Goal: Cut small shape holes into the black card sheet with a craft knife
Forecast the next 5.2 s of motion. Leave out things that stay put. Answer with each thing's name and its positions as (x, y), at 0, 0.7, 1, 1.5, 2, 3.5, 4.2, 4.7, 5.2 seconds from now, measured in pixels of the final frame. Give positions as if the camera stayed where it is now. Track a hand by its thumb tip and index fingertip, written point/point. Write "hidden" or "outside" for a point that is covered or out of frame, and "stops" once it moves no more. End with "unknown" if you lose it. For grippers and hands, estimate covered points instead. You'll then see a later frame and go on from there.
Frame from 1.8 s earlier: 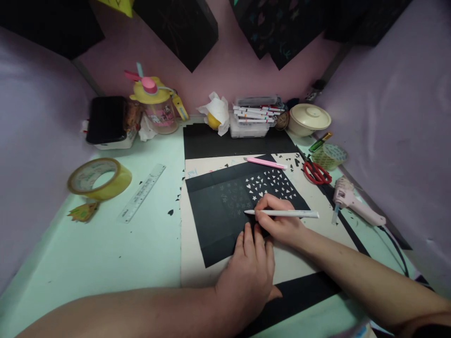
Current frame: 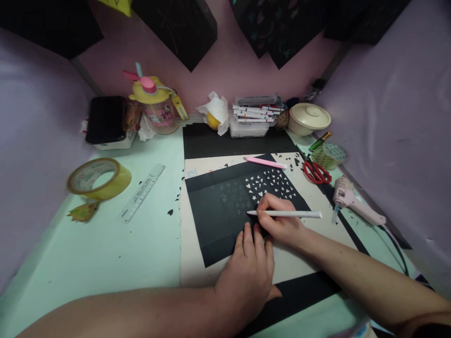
left hand: (280, 292)/(269, 238) (280, 293)/(269, 238) (280, 291)/(268, 237) (280, 292)/(269, 238) (280, 291)/(269, 237) (279, 304)/(264, 242) stops

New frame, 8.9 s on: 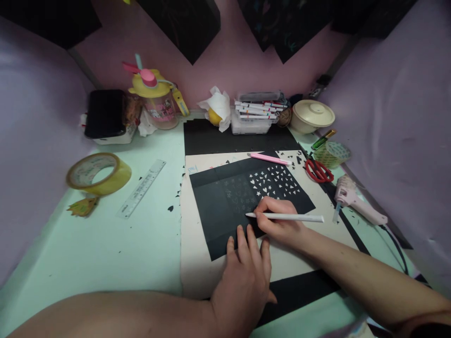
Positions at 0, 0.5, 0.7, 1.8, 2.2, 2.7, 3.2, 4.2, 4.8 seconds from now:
white pen: (285, 217) (287, 214) (286, 214) (282, 217) (286, 216) (298, 210) (282, 220) stops
right hand: (258, 214)/(261, 221) (261, 212)/(262, 219) (259, 212)/(261, 220) (255, 215)/(256, 222) (258, 215)/(262, 223) (267, 207)/(269, 215) (255, 220)/(256, 225) stops

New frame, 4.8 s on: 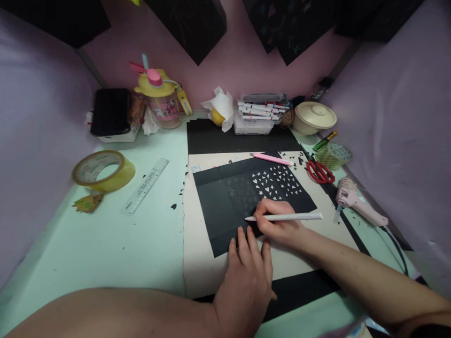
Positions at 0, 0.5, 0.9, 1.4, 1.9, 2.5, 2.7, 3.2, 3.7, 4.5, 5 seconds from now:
white pen: (284, 217) (280, 219) (283, 217) (282, 219) (284, 218) (309, 200) (303, 192) (310, 202) (290, 207) stops
left hand: (277, 291)/(267, 241) (277, 291)/(267, 241) (277, 291)/(268, 242) (277, 291)/(267, 242) (277, 290)/(267, 240) (276, 290)/(268, 240) (274, 289)/(268, 239) (271, 283)/(267, 238) stops
right hand: (256, 216)/(261, 224) (254, 217)/(257, 225) (256, 215)/(260, 223) (255, 219)/(259, 226) (256, 217)/(261, 225) (281, 188)/(277, 190) (279, 182)/(276, 180) (280, 203)/(281, 206) (268, 211)/(268, 214) stops

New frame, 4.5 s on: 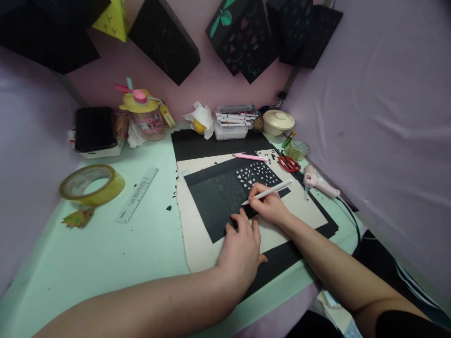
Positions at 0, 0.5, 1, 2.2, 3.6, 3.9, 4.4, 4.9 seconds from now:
white pen: (266, 192) (267, 193) (268, 193) (268, 194) (297, 196) (295, 193) (276, 189) (274, 192)
left hand: (264, 256)/(255, 218) (264, 255)/(255, 218) (264, 255)/(255, 218) (264, 255)/(255, 218) (276, 258)/(272, 230) (275, 256)/(267, 222) (277, 253)/(268, 219) (276, 253)/(268, 218)
right hand: (252, 200)/(253, 203) (250, 198)/(252, 202) (251, 200)/(252, 202) (251, 200)/(253, 203) (277, 181)/(271, 177) (272, 186)/(262, 187) (255, 195)/(260, 196) (254, 197)/(258, 199)

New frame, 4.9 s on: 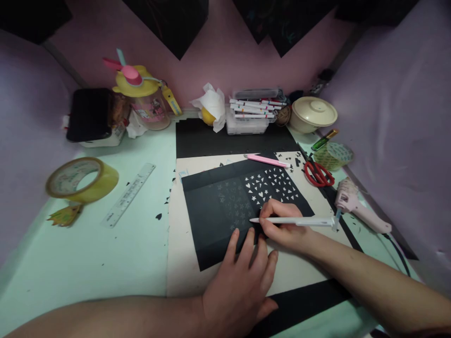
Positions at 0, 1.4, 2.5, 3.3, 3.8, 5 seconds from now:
white pen: (292, 221) (292, 223) (293, 225) (305, 213) (293, 214) (255, 186)
right hand: (262, 220)/(267, 225) (262, 224)/(268, 229) (262, 225)/(269, 230) (276, 198)/(273, 192) (276, 193)/(268, 186) (275, 183)/(270, 173)

